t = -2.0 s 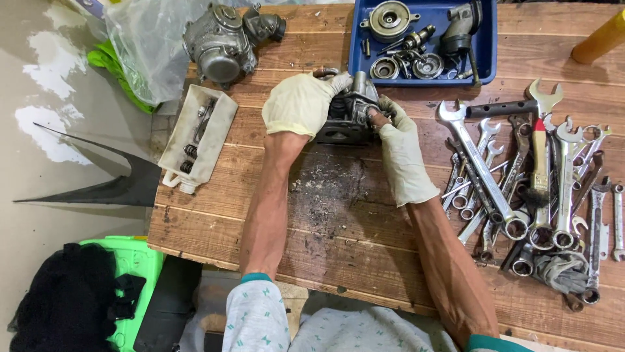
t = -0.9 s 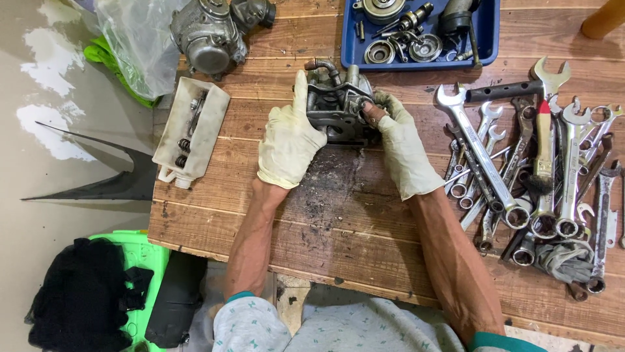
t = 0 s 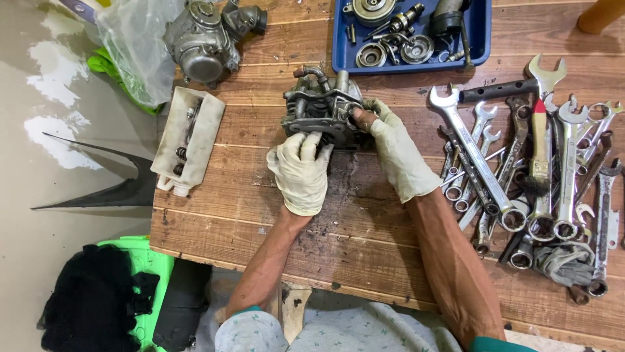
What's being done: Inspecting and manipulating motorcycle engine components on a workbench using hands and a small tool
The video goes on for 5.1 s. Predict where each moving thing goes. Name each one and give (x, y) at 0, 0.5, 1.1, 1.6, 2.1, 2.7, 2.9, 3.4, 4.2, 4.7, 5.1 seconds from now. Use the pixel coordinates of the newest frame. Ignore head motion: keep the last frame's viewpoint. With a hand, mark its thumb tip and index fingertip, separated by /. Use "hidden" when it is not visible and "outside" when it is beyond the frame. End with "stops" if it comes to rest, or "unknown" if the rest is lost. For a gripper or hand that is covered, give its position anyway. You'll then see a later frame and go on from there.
grey metal cylinder head: (325, 110) (323, 112) (335, 117) (330, 114) (322, 114) (335, 146) (338, 151) (336, 150) (338, 151) stops
thin steel engine valve: hidden (313, 150) (308, 61) (355, 42) stops
left hand: (329, 143)/(318, 134) (312, 154)/(306, 148) (338, 63)/(328, 52) (330, 30)/(318, 1) (320, 132)/(282, 89) (315, 148)/(297, 105) (320, 146)/(305, 107) (318, 148)/(299, 111) (325, 147)/(304, 112) stops
right hand: (348, 109)/(349, 99) (346, 110)/(345, 99) (348, 107)/(347, 97) (360, 112)/(351, 103) (343, 113)/(343, 107) (328, 213)/(336, 184) (353, 207)/(355, 187) (384, 121)/(381, 117) (363, 115)/(357, 113) stops

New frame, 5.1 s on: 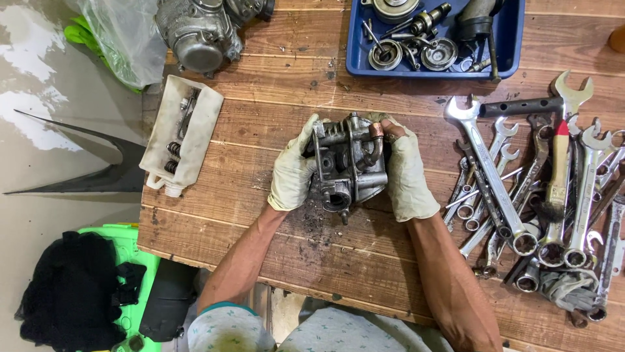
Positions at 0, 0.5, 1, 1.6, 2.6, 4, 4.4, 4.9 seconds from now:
thin steel engine valve: hidden hidden hidden hidden (263, 184) (408, 39) stops
left hand: (336, 158)/(314, 116) (334, 157)/(313, 114) (336, 160)/(313, 115) (317, 168)/(311, 148) (261, 188)/(262, 178) (330, 115)/(330, 65) (330, 167)/(331, 108) (333, 181)/(317, 144)
right hand: (380, 121)/(370, 120) (380, 123)/(373, 123) (384, 124)/(372, 117) (387, 116)/(372, 117) (377, 117)/(364, 118) (379, 115)/(368, 116) (385, 113)/(373, 113) (402, 141)/(401, 126)

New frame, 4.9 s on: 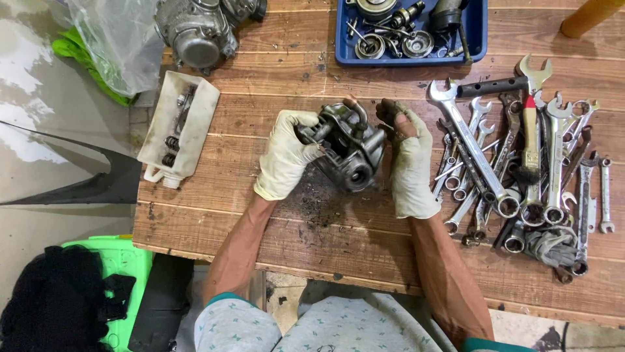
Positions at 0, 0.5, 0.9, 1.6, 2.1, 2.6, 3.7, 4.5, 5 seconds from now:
grey metal cylinder head: (345, 145) (359, 150) (360, 150) (364, 149) (367, 151) (368, 154) (368, 155) (373, 150) (367, 154)
left hand: (332, 151)/(314, 120) (351, 162)/(321, 149) (320, 150)/(319, 132) (339, 161)/(342, 118) (353, 166)/(336, 123) (359, 179)/(333, 139) (355, 173)/(330, 140) (335, 170)/(337, 136) (332, 169)/(334, 138)
right hand: (392, 110)/(390, 100) (422, 118)/(389, 105) (421, 114)/(390, 109) (414, 112)/(380, 112) (435, 110)/(407, 104) (558, 143)/(558, 132) (492, 257)/(503, 257) (385, 237)/(388, 221) (387, 237)/(387, 221)

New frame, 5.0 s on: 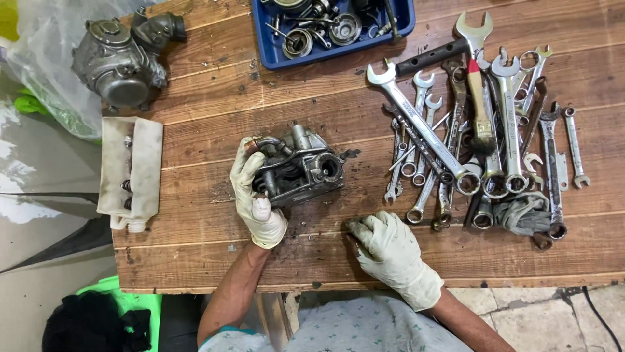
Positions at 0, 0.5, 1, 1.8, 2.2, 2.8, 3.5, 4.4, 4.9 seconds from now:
grey metal cylinder head: (298, 168) (298, 170) (295, 176) (291, 182) (308, 173) (310, 165) (311, 165) (315, 163) (309, 159)
thin metal pick tool: hidden hidden hidden hidden (380, 194) (365, 204) (356, 193) (346, 194) (349, 191)
left hand: (260, 195)/(261, 158) (259, 197)/(261, 160) (257, 207)/(258, 158) (257, 214)/(243, 159) (318, 200)/(303, 158) (328, 189)/(322, 147) (327, 187)/(324, 153) (330, 180)/(326, 152) (344, 194)/(346, 150)
right hand: (353, 238)/(350, 222) (372, 254)/(361, 232) (411, 129)/(405, 125) (444, 113)/(442, 103) (406, 219)/(387, 195) (376, 212)/(372, 204) (370, 210)/(368, 188) (353, 202)/(348, 192) (357, 199)/(351, 186)

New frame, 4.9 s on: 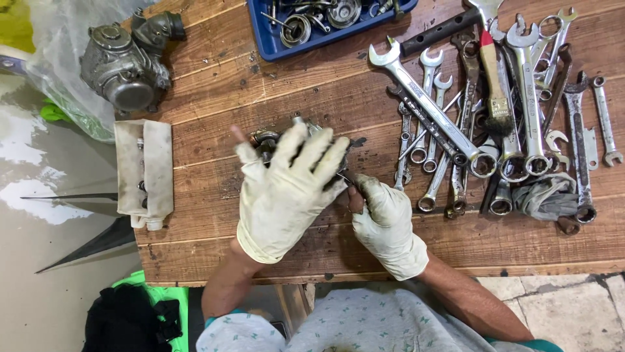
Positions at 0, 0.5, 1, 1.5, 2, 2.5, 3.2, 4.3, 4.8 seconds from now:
grey metal cylinder head: (305, 152) (305, 154) (301, 156) (303, 156) (300, 157) (300, 155) (309, 158) (297, 165) (297, 165)
thin metal pick tool: (350, 182) (363, 212) (364, 208) (359, 182) (352, 186) (342, 178) (359, 209) (354, 210) (346, 211)
left hand: (344, 185)/(342, 140) (344, 171)/(338, 148) (335, 170)/(337, 157) (337, 175)/(341, 151) (337, 172)/(343, 149) (341, 173)/(349, 151) (345, 161)/(355, 134) outside (250, 154)/(240, 107)
right hand: (358, 190)/(351, 176) (371, 222)/(365, 209) (369, 217)/(366, 210) (371, 190)/(367, 187) (360, 194)/(355, 191) (339, 191)/(339, 183) (363, 217)/(365, 213) (361, 222)/(355, 209) (353, 218)/(356, 218)

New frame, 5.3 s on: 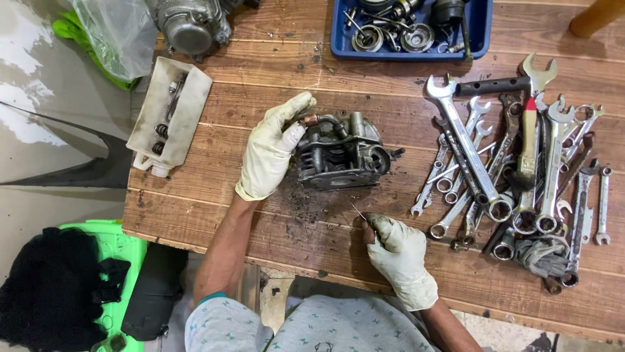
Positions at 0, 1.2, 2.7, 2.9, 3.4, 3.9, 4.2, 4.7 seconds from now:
left hand: (306, 124)/(306, 95) (317, 121)/(319, 111) stops
right hand: (367, 224)/(368, 225) (366, 225)/(366, 223) (366, 223)/(368, 222) (367, 222)/(366, 206) stops

